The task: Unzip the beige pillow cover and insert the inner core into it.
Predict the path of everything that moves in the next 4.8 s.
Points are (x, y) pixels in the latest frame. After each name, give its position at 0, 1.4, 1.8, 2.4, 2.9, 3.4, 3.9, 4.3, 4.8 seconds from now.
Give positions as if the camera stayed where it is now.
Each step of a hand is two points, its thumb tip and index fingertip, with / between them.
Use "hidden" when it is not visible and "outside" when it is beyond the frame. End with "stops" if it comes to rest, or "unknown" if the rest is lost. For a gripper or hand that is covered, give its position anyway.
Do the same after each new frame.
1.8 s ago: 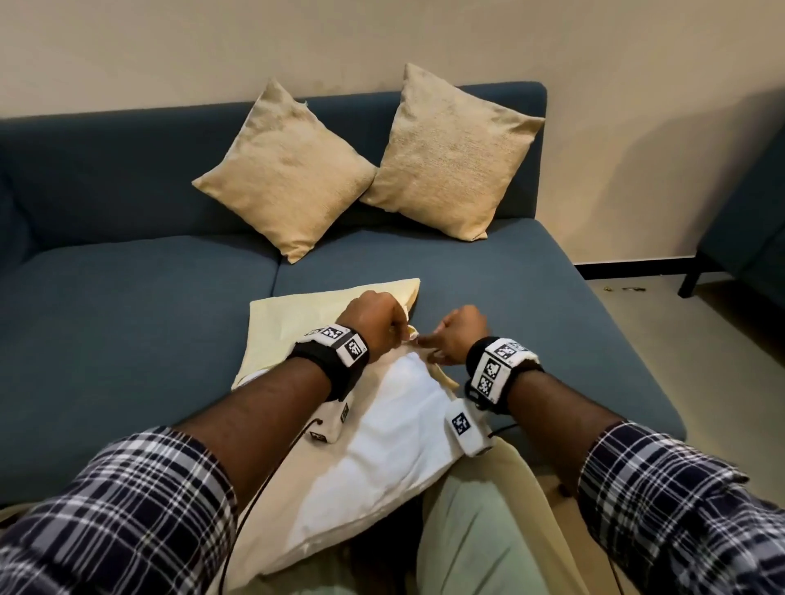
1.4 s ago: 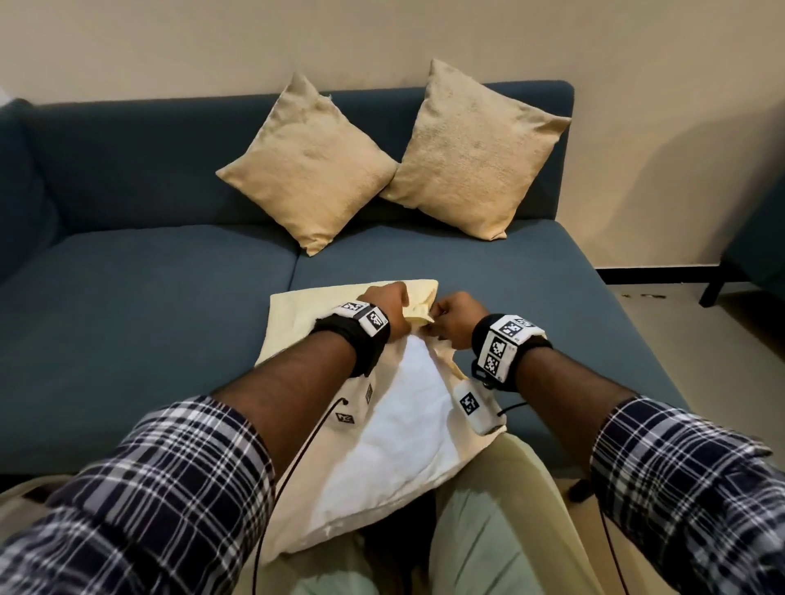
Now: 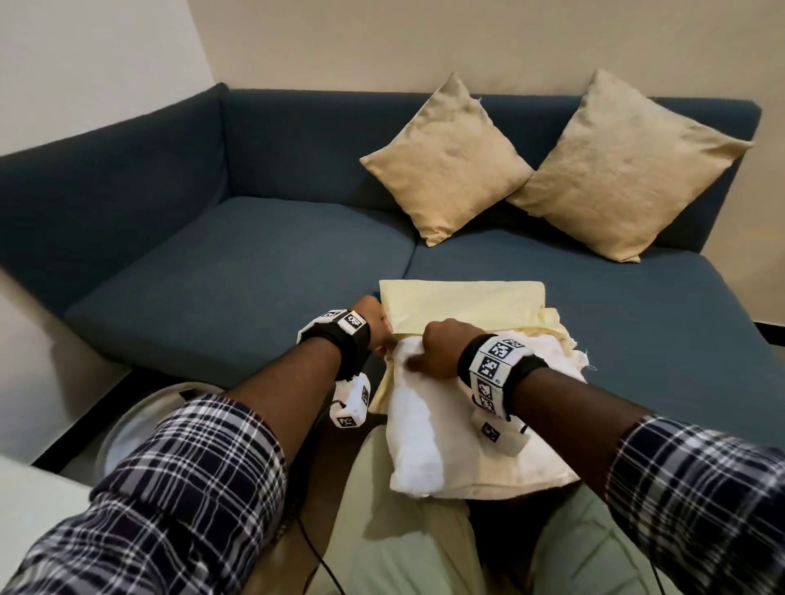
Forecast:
beige pillow cover: (464, 307) (436, 299) (465, 287) (448, 299) (446, 271) (466, 334) (433, 309) (427, 308) (417, 314)
white inner pillow core: (460, 417) (477, 405) (465, 398) (457, 379) (461, 328) (455, 274) (455, 268) (428, 259) (418, 262)
left hand: (385, 344)/(386, 346) (530, 318)/(529, 318) (492, 344)/(488, 326) (379, 347)/(373, 371) (410, 321)/(423, 333) (393, 288)/(382, 274) (399, 282)/(398, 250) (425, 285)/(415, 237) (407, 292)/(405, 286)
right hand: (401, 358)/(430, 354) (502, 357)/(497, 343) (500, 346)/(500, 349) (550, 359)/(550, 359) (489, 294)/(547, 285) (503, 287)/(554, 269) (478, 279)/(516, 261) (444, 294)/(481, 229) (465, 314)/(481, 230)

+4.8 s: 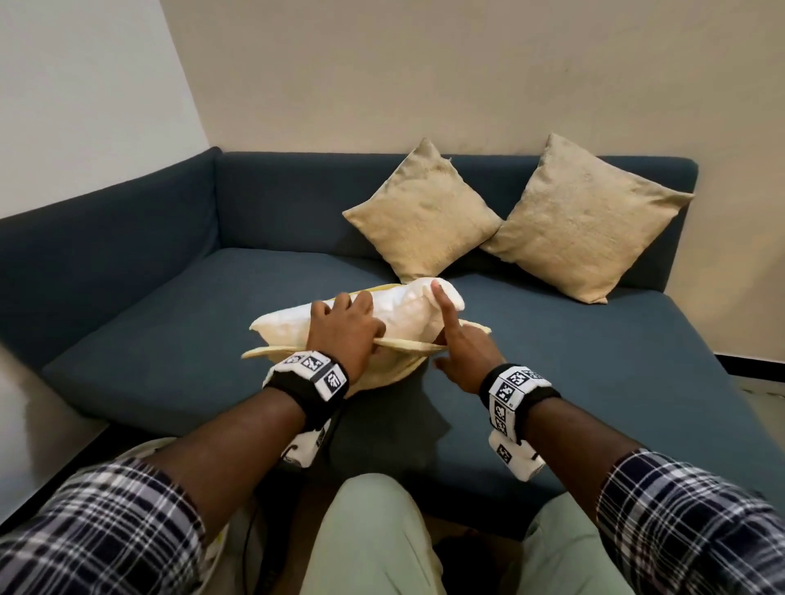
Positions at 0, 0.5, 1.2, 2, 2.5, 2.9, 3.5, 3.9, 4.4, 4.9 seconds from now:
beige pillow cover: (386, 363) (453, 348) (473, 311) (464, 367) (442, 380) (437, 385) (450, 447) (465, 446) (503, 459) (509, 471)
white inner pillow core: (386, 313) (521, 210) (541, 201) (465, 301) (514, 375) (503, 372) (457, 393) (472, 397) (533, 391) (564, 431)
left hand: (376, 342)/(374, 336) (426, 249)/(396, 262) (409, 196)/(390, 220) (412, 339)/(385, 337) (440, 307)/(437, 326) (415, 308)/(402, 328) (430, 404)/(376, 419) (452, 380)/(393, 397) (539, 402)/(481, 418) (555, 430)/(515, 446)
right hand: (434, 361)/(442, 282) (505, 236)/(490, 231) (543, 245)/(543, 239) (503, 306)/(521, 340) (469, 348)/(449, 348) (461, 337)/(437, 349) (448, 411)/(488, 433) (501, 402)/(538, 422) (543, 434)/(561, 437) (567, 414)/(563, 423)

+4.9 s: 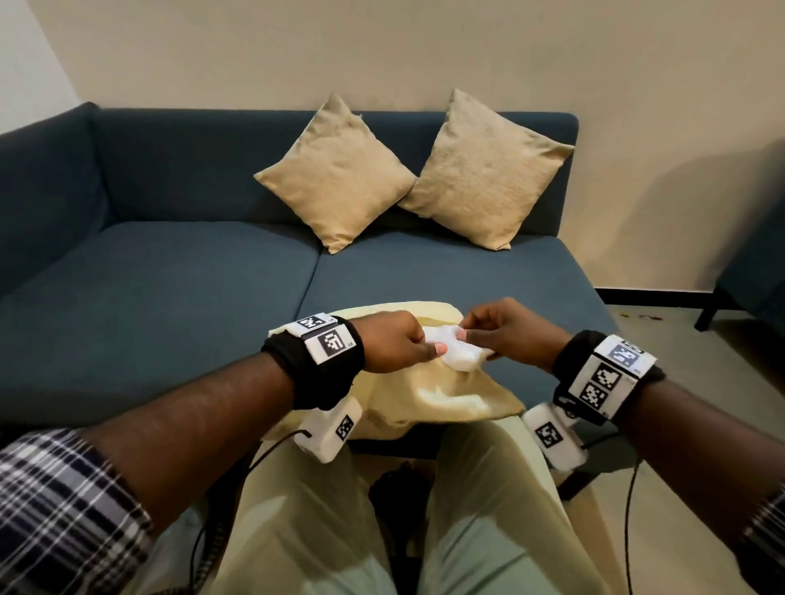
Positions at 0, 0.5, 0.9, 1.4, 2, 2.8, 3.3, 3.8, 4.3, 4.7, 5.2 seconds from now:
beige pillow cover: (411, 386) (422, 407) (412, 399) (397, 402) (363, 424) (409, 363) (407, 371) (428, 378) (427, 375) (416, 375) (421, 367)
white inner pillow core: (454, 346) (463, 370) hidden hidden hidden hidden hidden hidden hidden hidden hidden
left hand: (444, 344)/(411, 361) (482, 380)/(457, 379) (354, 390)/(311, 402) (312, 412)/(290, 419) (282, 415)/(278, 435) (278, 433)/(294, 433) (283, 428)/(301, 427) (286, 423)/(294, 427) (293, 411)/(298, 422) (287, 413)/(300, 415) (294, 418)/(302, 421)
right hand: (458, 333)/(457, 342) (461, 344)/(451, 375) (498, 365)/(506, 378) (479, 378)/(521, 384) (286, 406)/(291, 408) (273, 422)/(288, 414) (283, 419)/(293, 410) (277, 422)/(296, 404) (282, 414)/(289, 404) (276, 429)/(290, 409) (293, 437)/(290, 408)

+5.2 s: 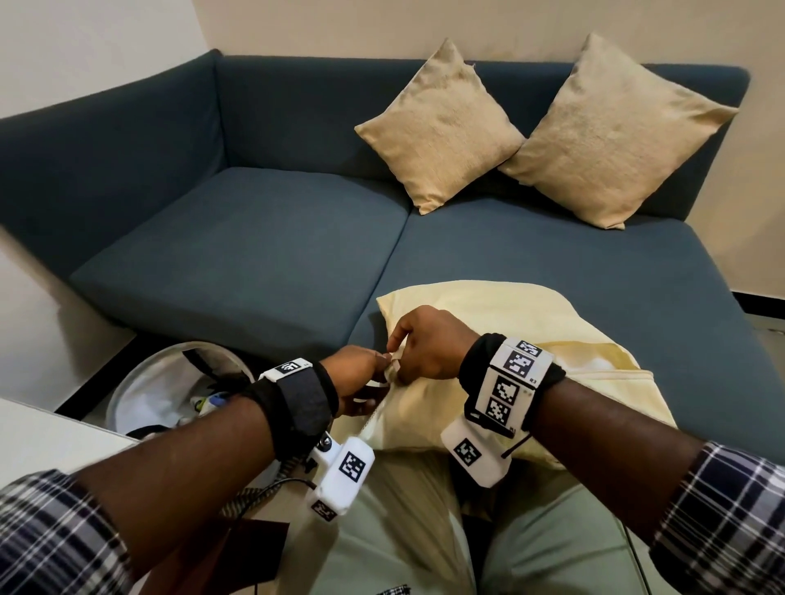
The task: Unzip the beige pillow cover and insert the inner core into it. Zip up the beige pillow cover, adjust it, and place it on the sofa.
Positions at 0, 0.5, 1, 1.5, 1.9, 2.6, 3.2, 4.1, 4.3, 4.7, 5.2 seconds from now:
beige pillow cover: (527, 337) (522, 338) (521, 336) (461, 374) (461, 368) (474, 356) (486, 353) (501, 368) (493, 362) (490, 352) (500, 246)
left hand: (389, 365)/(398, 369) (393, 363)/(399, 365) (394, 354)/(400, 369) (398, 371)/(404, 387) (401, 325)/(427, 366) (353, 315)/(353, 321) (426, 320)/(424, 317) (476, 355)/(464, 342) (406, 427)/(450, 339) (385, 350)/(409, 300) (430, 237)/(412, 201)
right hand: (390, 382)/(389, 354) (390, 372)/(396, 353) (398, 374)/(397, 353) (401, 346)/(403, 344) (397, 328)/(396, 328) (487, 322)/(486, 322) (553, 344)/(554, 345) (615, 384)/(610, 384) (608, 413)/(566, 364) (606, 430)/(551, 364) (627, 208)/(596, 213)

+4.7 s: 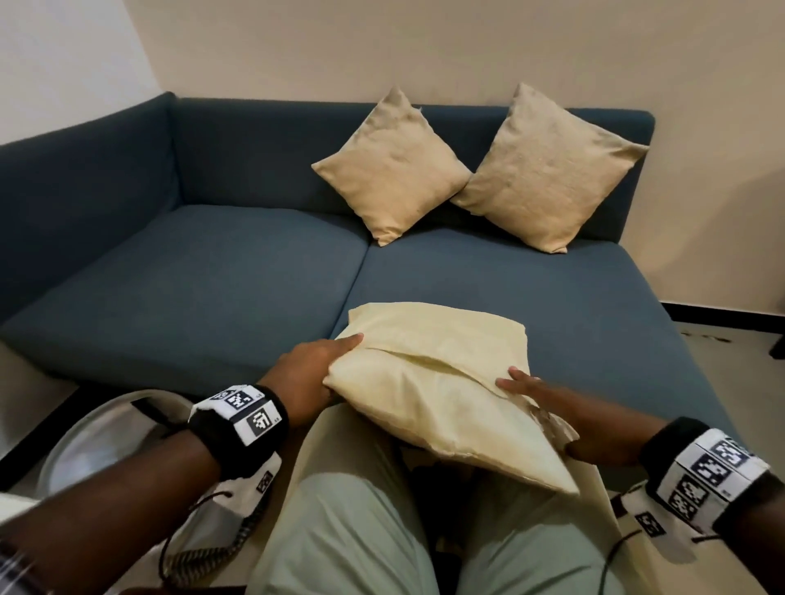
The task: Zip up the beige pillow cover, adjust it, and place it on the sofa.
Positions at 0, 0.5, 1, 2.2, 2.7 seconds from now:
beige pillow cover: (444, 380) (446, 278) (435, 217) (246, 42) (223, 96)
left hand: (342, 387)/(363, 335) (379, 273)/(361, 238) (339, 149)/(355, 191) (226, 33)/(217, 37) (196, 76)/(192, 82)
right hand: (557, 448)/(502, 389) (554, 239)/(531, 243) (524, 157)/(510, 187) (256, 5)/(262, 15) (259, 109)/(266, 104)

